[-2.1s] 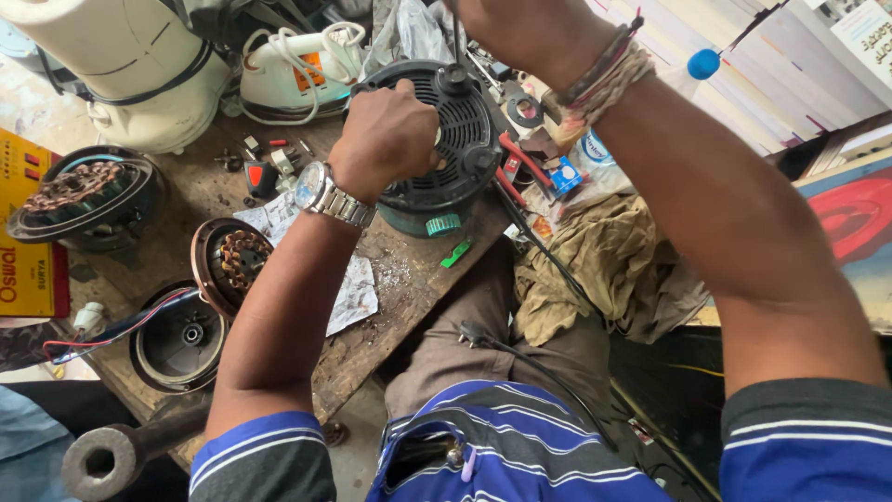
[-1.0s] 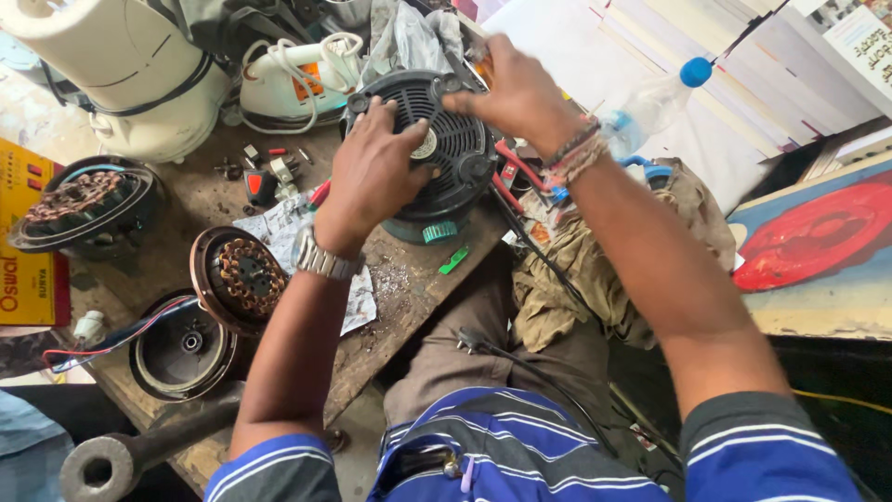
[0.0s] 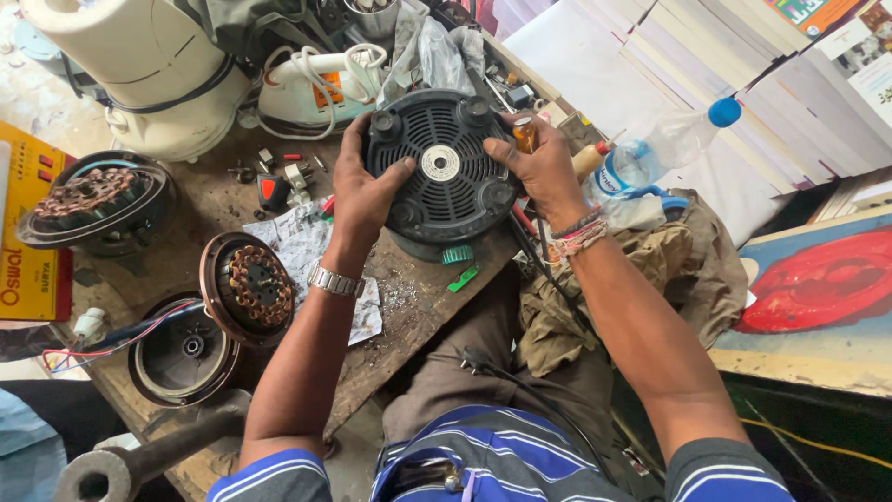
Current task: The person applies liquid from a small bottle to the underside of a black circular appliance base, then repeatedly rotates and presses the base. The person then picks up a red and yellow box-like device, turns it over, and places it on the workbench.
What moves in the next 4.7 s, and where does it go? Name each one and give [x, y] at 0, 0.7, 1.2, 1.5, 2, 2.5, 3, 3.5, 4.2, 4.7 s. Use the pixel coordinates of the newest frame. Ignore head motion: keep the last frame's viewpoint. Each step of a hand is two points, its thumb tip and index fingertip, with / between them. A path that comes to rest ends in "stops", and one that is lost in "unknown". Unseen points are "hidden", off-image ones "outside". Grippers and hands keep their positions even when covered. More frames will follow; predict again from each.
black and teal mixer grinder base: [438, 169] [439, 166] [411, 181] [413, 173] [408, 161] [413, 158] [418, 156] [416, 158] [421, 161] [410, 157]
orange-handled screwdriver: [525, 135] [519, 139] [485, 267] [537, 201] [510, 190] [508, 200] [510, 193] [507, 201] [517, 191] [502, 161]
left hand: [409, 163]/[377, 111] [411, 157]/[385, 117] [413, 144]/[411, 88] [481, 224]/[446, 184] [390, 240]/[411, 183] [429, 235]/[422, 184] [441, 227]/[431, 197] [431, 204]/[413, 203] [438, 200]/[426, 193] [433, 205]/[427, 191]
right hand: [488, 144]/[497, 121] [486, 140]/[495, 134] [454, 280]/[487, 229] [519, 195]/[530, 166] [481, 199]/[499, 184] [480, 205]/[499, 189] [482, 203]/[499, 194] [480, 203]/[498, 191] [485, 206]/[510, 149] [486, 169]/[454, 137]

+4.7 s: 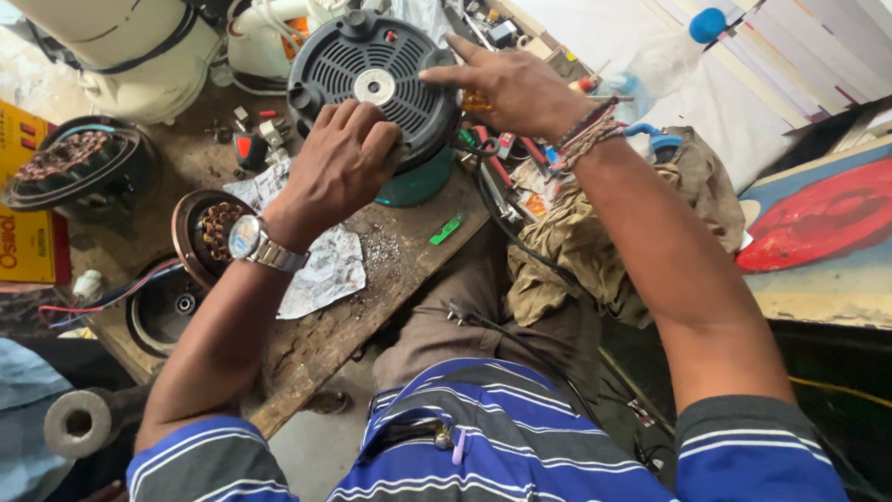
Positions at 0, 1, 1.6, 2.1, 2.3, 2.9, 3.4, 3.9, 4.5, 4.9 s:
orange-handled screwdriver: [477, 102] [479, 114] [489, 122] [481, 118] [474, 119] [476, 116] [479, 122] [477, 127] stops
left hand: [401, 150]/[393, 134] [398, 190]/[373, 120] [391, 187]/[384, 144] [376, 150]/[366, 139] [334, 86]/[293, 49] [329, 78]/[313, 54] [330, 81]/[303, 49] [330, 86]/[304, 56] [324, 76]/[284, 40] [325, 83]/[285, 55]
right hand: [462, 112]/[423, 77] [468, 121]/[428, 89] [479, 130]/[433, 86] [468, 161]/[437, 78] [459, 159]/[436, 76] [448, 165]/[435, 75] [457, 169]/[437, 81] [449, 167]/[433, 84] stops

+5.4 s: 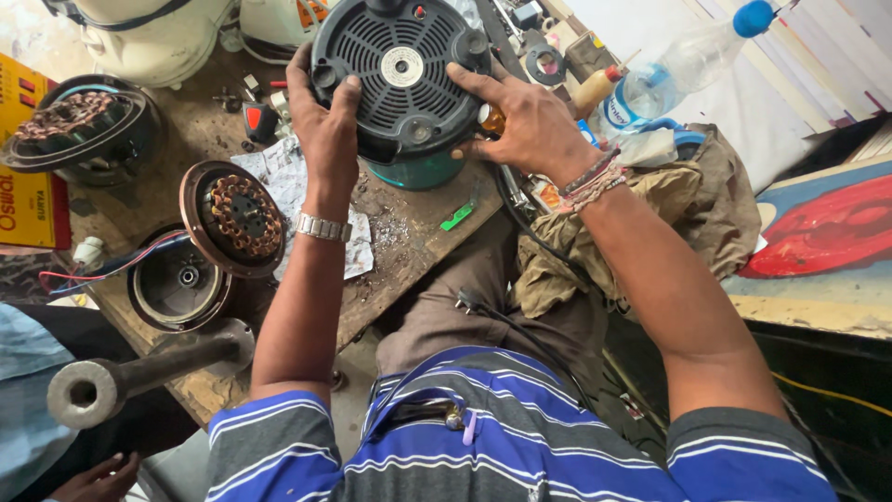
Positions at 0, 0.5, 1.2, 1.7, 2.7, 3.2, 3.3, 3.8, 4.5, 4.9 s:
orange-handled screwdriver: [491, 120] [486, 128] [501, 124] [579, 106] hidden hidden hidden hidden hidden hidden
left hand: [353, 80]/[319, 42] [363, 25]/[333, 33] [376, 22]/[348, 10] [375, 25]/[347, 12] [371, 15]/[374, 17] [360, 17]/[359, 23] [360, 16]/[363, 20] [352, 24]/[356, 11] [365, 64]/[349, 31] [412, 163]/[418, 111]
right hand: [457, 160]/[450, 64] [453, 160]/[448, 69] [471, 151]/[481, 46] [587, 135]/[598, 113] [423, 165]/[451, 63] [432, 168]/[446, 67] [434, 169]/[446, 66] [447, 170]/[440, 70] [460, 159]/[439, 80] [457, 152]/[443, 77]

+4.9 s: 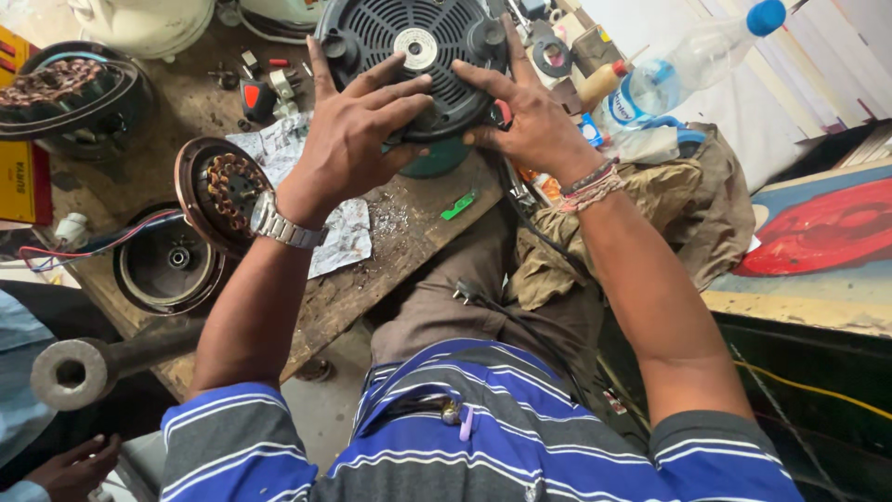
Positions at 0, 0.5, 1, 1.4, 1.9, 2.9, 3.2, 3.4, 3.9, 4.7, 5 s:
left hand: [419, 155]/[427, 101] [426, 151]/[419, 88] [400, 151]/[386, 68] [404, 153]/[375, 62] [403, 156]/[384, 69] [384, 123]/[382, 70] [379, 99]/[388, 82] [391, 118]/[395, 81] [385, 152]/[410, 109] stops
right hand: [465, 145]/[455, 68] [463, 148]/[451, 64] [472, 97]/[504, 37] [465, 50]/[468, 6] [459, 72]/outside [453, 73]/[483, 2] [458, 74]/[484, 3] [456, 74]/[482, 5] [454, 73]/[481, 2] [476, 53]/outside [471, 53]/outside

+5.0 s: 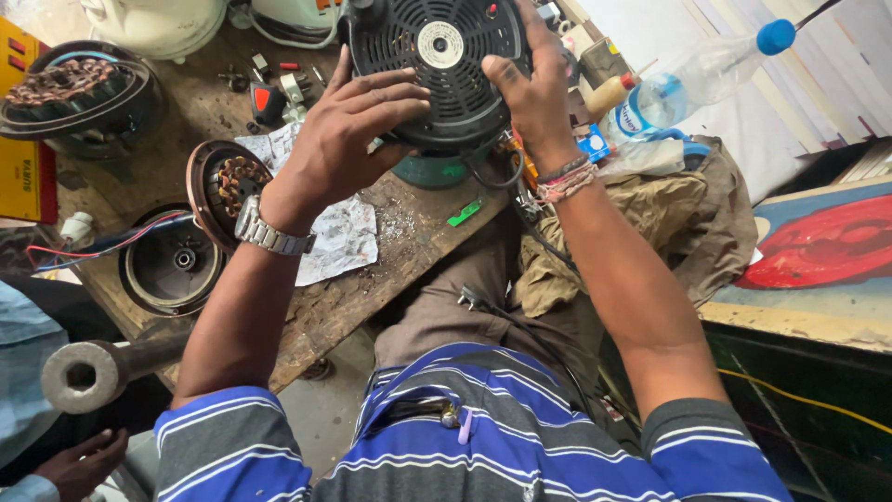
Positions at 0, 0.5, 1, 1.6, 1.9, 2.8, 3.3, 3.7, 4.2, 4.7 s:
left hand: [404, 153]/[426, 108] [399, 158]/[428, 111] [398, 159]/[427, 115] [406, 169]/[425, 123] [413, 168]/[432, 120] [415, 163]/[431, 127] [432, 157]/[437, 119] [430, 155]/[429, 130] [399, 130]/[416, 118] [420, 156]/[416, 125]
right hand: [487, 60]/outside [480, 70]/[510, 6] [478, 71]/[513, 9] [474, 75]/[513, 8] [474, 80]/[509, 11] [493, 141]/[469, 90] [473, 143]/[451, 102] [477, 136]/[453, 103] [475, 138]/[463, 114] [481, 127]/[462, 111]

